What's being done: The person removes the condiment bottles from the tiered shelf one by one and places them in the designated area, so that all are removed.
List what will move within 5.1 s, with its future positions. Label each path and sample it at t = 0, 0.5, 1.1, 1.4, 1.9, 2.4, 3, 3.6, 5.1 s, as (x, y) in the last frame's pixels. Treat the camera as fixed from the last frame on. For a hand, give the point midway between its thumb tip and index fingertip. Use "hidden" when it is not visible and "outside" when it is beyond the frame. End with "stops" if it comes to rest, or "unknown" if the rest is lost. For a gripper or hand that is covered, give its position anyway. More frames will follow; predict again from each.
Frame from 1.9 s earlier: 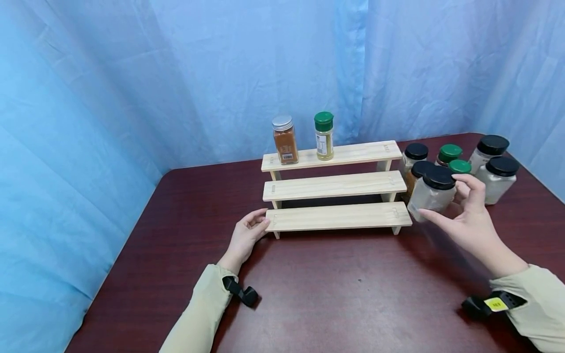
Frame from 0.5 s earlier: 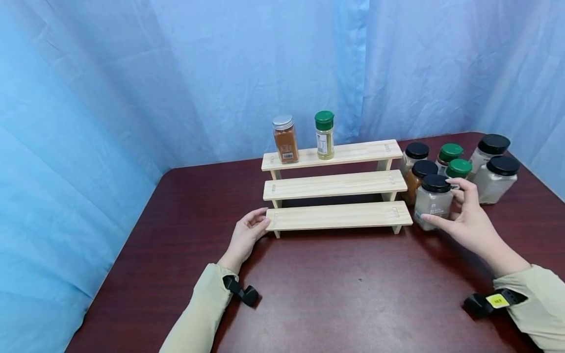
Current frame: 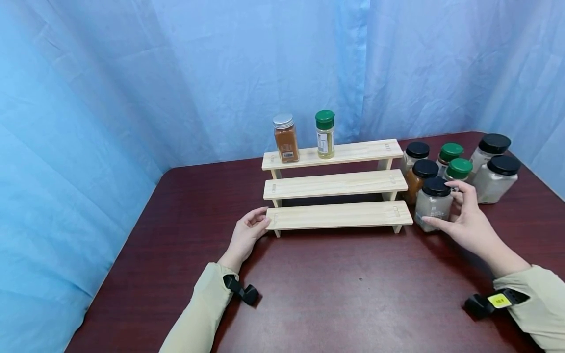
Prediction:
right hand: (440, 198) (442, 201) (444, 197) (449, 190) (444, 178) (405, 163) (371, 147) (352, 131) (330, 132)

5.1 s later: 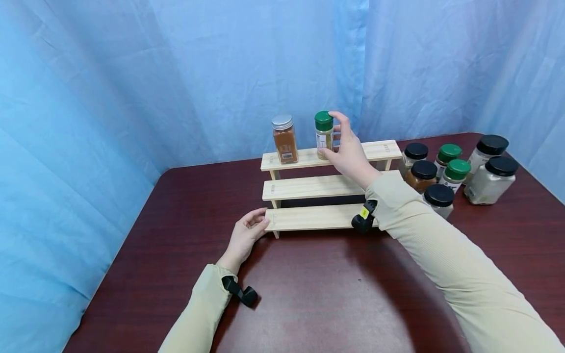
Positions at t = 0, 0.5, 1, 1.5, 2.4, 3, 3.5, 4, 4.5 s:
green-capped bottle of yellow spice: (324, 135) (325, 139) (329, 146) (336, 162) (375, 186) (411, 189) (451, 182) (486, 178) (483, 192)
right hand: (329, 133) (329, 136) (334, 142) (341, 158) (381, 180) (419, 183) (462, 178) (498, 172) (494, 186)

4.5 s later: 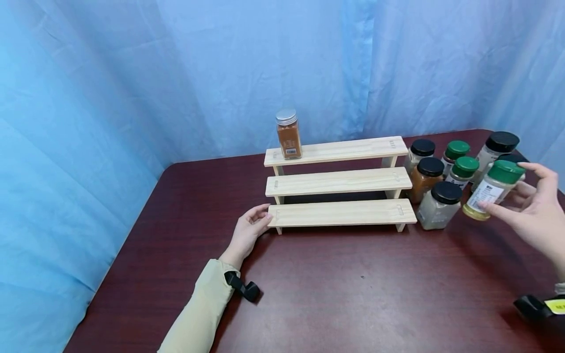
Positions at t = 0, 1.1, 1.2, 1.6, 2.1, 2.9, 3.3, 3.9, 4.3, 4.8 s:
green-capped bottle of yellow spice: (492, 190) (476, 201) stops
right hand: (503, 184) (479, 192) (479, 193) (480, 192) (481, 190) (490, 184) (501, 170) (442, 174) (412, 185) (382, 190)

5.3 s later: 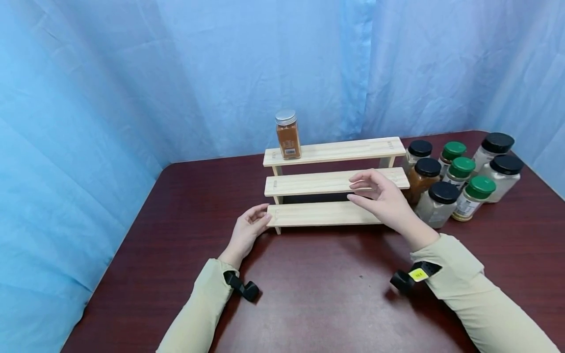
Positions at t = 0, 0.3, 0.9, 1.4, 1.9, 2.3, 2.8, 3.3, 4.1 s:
silver-lidded jar of orange-brown spice: (288, 134) (288, 134) (288, 134) (288, 134) (288, 134) (287, 136) (287, 135) (288, 137) (307, 141)
right hand: (353, 188) (343, 180) (320, 147) (304, 139) (293, 136) (293, 135) (294, 132) (295, 134) (315, 137)

